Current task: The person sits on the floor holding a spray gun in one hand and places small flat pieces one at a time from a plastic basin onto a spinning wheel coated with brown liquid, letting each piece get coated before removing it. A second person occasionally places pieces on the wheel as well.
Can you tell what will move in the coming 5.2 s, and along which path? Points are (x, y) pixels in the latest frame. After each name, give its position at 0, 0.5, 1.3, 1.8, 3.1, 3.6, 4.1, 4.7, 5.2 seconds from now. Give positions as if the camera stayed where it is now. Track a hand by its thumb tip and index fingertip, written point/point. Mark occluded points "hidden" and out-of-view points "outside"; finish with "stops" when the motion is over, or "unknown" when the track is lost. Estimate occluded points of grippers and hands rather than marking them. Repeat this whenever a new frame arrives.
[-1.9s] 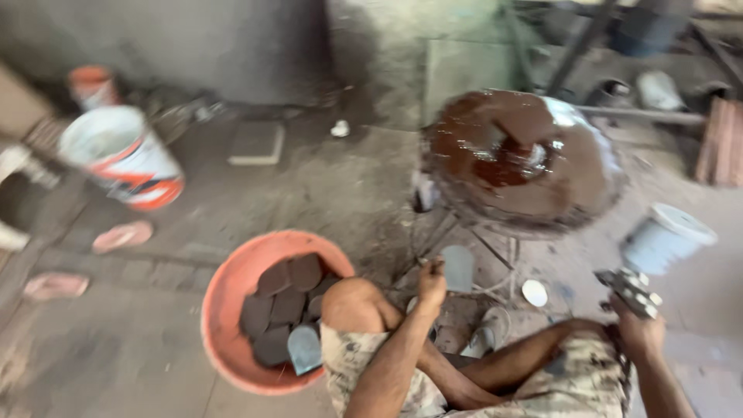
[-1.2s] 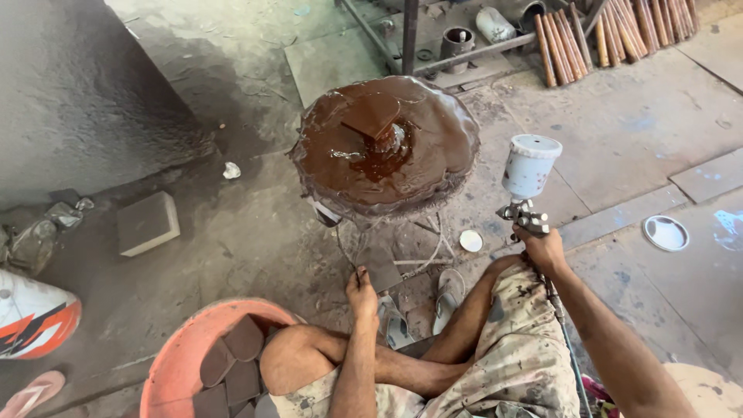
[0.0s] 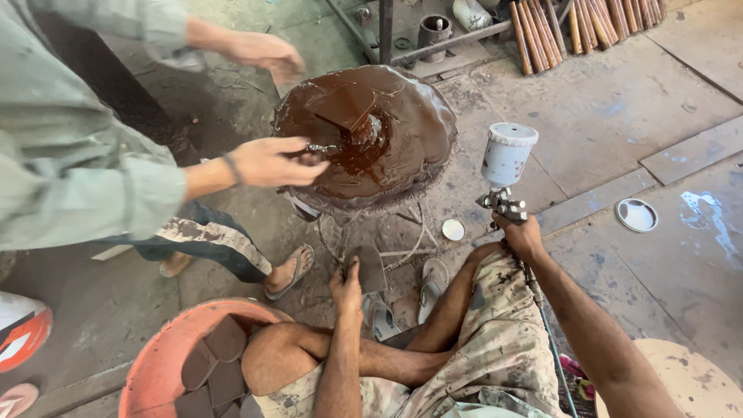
spray gun with white cup: (504, 183) (503, 191) (610, 145) (650, 171) (669, 210) (664, 191) (610, 182) (579, 123) (542, 113)
round brown-coated turntable: (365, 137) (365, 137) (365, 137) (365, 137) (366, 158) (357, 161) (340, 165) (328, 164) (316, 166)
flat arch-shaped piece: (366, 268) (369, 274) (339, 113) (336, 107) stops
left hand: (355, 259)/(355, 254) (359, 285)/(358, 270) (343, 128)/(314, 115) (311, 170)/(290, 163) (330, 235)/(297, 212) (413, 273)/(383, 239) (375, 266)/(352, 237) (397, 266)/(371, 236) (387, 275)/(365, 240)
right hand: (492, 213)/(497, 218) (491, 220)/(495, 228) (606, 170)/(578, 176) (671, 195)/(613, 204) (709, 236)/(629, 233) (696, 219)/(633, 213) (643, 207)/(579, 212) (613, 141)/(566, 161) (550, 136)/(528, 143)

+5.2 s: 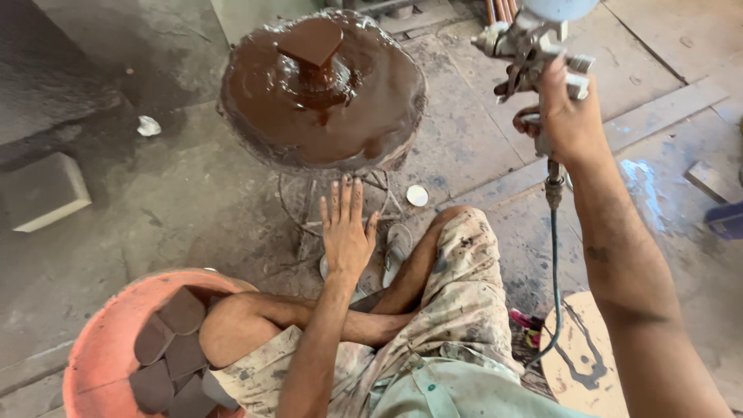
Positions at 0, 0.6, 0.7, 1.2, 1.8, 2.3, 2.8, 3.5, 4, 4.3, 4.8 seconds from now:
spray gun with white cup: (540, 41) (478, 156) (474, 157) (467, 158) (462, 149) (462, 152) (462, 154) (457, 151) (451, 152) stops
left hand: (377, 214)/(356, 180) (266, 221)/(264, 216) (276, 214)/(272, 219) (288, 227)/(278, 235) (285, 223)/(280, 223) (276, 231)/(279, 222) (274, 233)/(278, 224) (273, 228)/(273, 222) (265, 232)/(270, 223) stops
right hand: (548, 62)/(523, 74) (464, 183)/(463, 188) (461, 187)/(461, 191) (455, 189)/(459, 179) (449, 174)/(453, 173) (449, 178)/(453, 176) (450, 182)/(453, 182) (445, 183)/(446, 182) stops

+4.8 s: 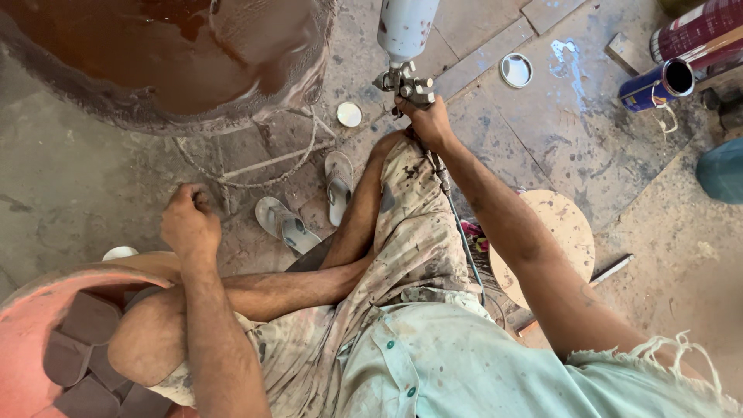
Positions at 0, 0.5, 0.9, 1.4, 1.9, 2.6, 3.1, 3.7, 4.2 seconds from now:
spray gun with white cup: (403, 60) (411, 69) (408, 73) (421, 73) (414, 82) (403, 64) (406, 64) (433, 61) (486, 84)
flat arch-shaped piece: hidden hidden hidden hidden (66, 354) (40, 348) (84, 310) outside outside
flat arch-shaped piece: hidden hidden hidden hidden hidden (51, 342) (99, 303) outside outside
left hand: (201, 200)/(201, 189) (205, 192)/(202, 187) (55, 350)/(34, 352) (145, 359)/(131, 367) (141, 370)/(112, 382) (90, 341)/(8, 359) (116, 285)/(67, 307) (51, 224)/outside outside
right hand: (397, 100)/(400, 101) (403, 100)/(404, 97) (400, 99)/(402, 97) (417, 102)/(420, 94) (423, 117)/(419, 104) (402, 94)/(401, 87) (400, 104)/(401, 95) (419, 99)/(417, 106) (466, 114)/(466, 117)

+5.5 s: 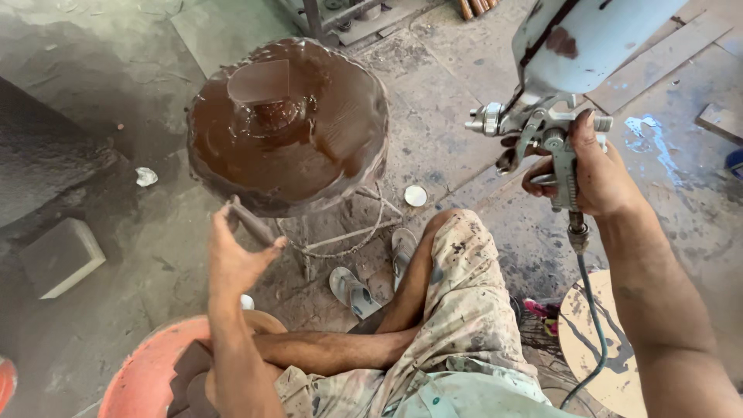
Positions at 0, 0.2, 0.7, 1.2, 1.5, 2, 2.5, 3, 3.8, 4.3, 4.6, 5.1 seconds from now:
spray gun with white cup: (555, 104) (557, 104) (561, 131) (579, 142) (585, 116) (551, 117) (526, 88) (502, 80) (461, 150) (461, 157) stops
flat arch-shaped piece: (253, 223) (298, 240) (405, 226) (266, 245) (279, 246) (353, 253) (360, 249) (293, 269) (272, 273) (279, 272) stops
left hand: (286, 242)/(233, 204) (325, 255)/(270, 212) (419, 247)/(392, 190) (298, 255)/(242, 217) (304, 258)/(258, 221) (370, 267)/(335, 225) (378, 265)/(343, 224) (323, 273)/(272, 246) (246, 266)/(255, 259) (254, 269)/(258, 259) stops
right hand: (593, 112)/(532, 125) (588, 116)/(542, 125) (593, 146)/(533, 161) (619, 154)/(554, 165) (616, 138)/(572, 141) (589, 133)/(537, 144) (559, 99)/(509, 125) (478, 129)/(481, 130) (453, 181)/(456, 185) (454, 185)/(459, 190) stops

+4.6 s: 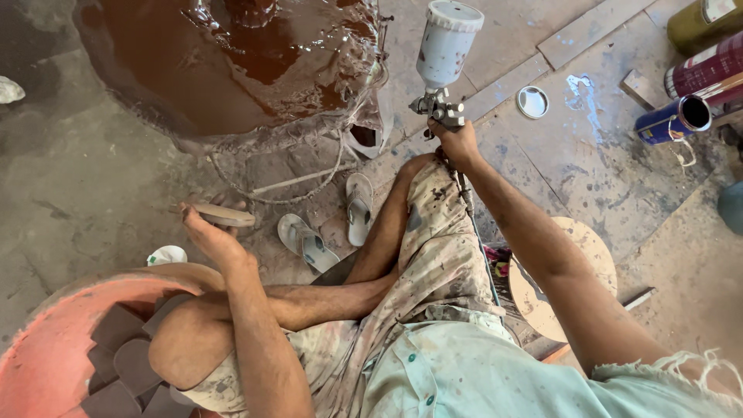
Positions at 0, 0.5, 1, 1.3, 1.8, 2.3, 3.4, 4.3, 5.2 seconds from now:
spray gun with white cup: (439, 88) (442, 88) (443, 90) (442, 91) (441, 91) (441, 92) (441, 92) (443, 93) (551, 65)
flat arch-shaped piece: (221, 215) (222, 215) (221, 216) (220, 217) (220, 216) (213, 199) (268, 226) outside outside
left hand: (185, 210)/(193, 197) (184, 209)/(194, 198) (183, 210)/(196, 198) (182, 212)/(197, 198) (189, 210)/(194, 202) (184, 217)/(194, 211) (234, 226)/(237, 212) (273, 30)/(250, 14) (150, 115)/(126, 101)
right hand: (427, 119)/(430, 124) (430, 120)/(434, 125) (430, 121)/(434, 124) (430, 122)/(433, 125) (429, 122)/(432, 127) (428, 122)/(430, 126) (431, 125)/(432, 133) (431, 122)/(433, 125) (576, 95)/(516, 96)

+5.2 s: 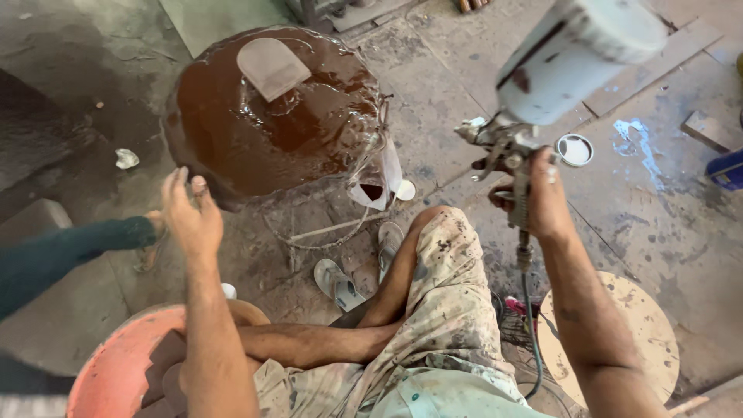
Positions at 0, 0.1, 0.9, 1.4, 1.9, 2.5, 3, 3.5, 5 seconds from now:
spray gun with white cup: (522, 125) (537, 136) (531, 135) (518, 136) (533, 150) (547, 160) (536, 109) (504, 76) (441, 156)
round brown-coated turntable: (274, 114) (275, 116) (272, 116) (271, 117) (265, 123) stops
left hand: (199, 179)/(184, 170) (202, 185)/(187, 174) (323, 215)/(300, 192) (322, 221)/(273, 200) (335, 231)/(303, 193) (369, 204)/(370, 167) (392, 182)/(394, 144) (417, 227)/(404, 185) (181, 278)/(167, 267)
right hand: (545, 151)/(499, 152) (560, 156)/(506, 158) (551, 158)/(508, 159) (547, 151)/(492, 162) (558, 173)/(507, 171) (569, 191)/(522, 180) (564, 135)/(518, 141) (532, 99)/(492, 107) (433, 180)/(435, 179)

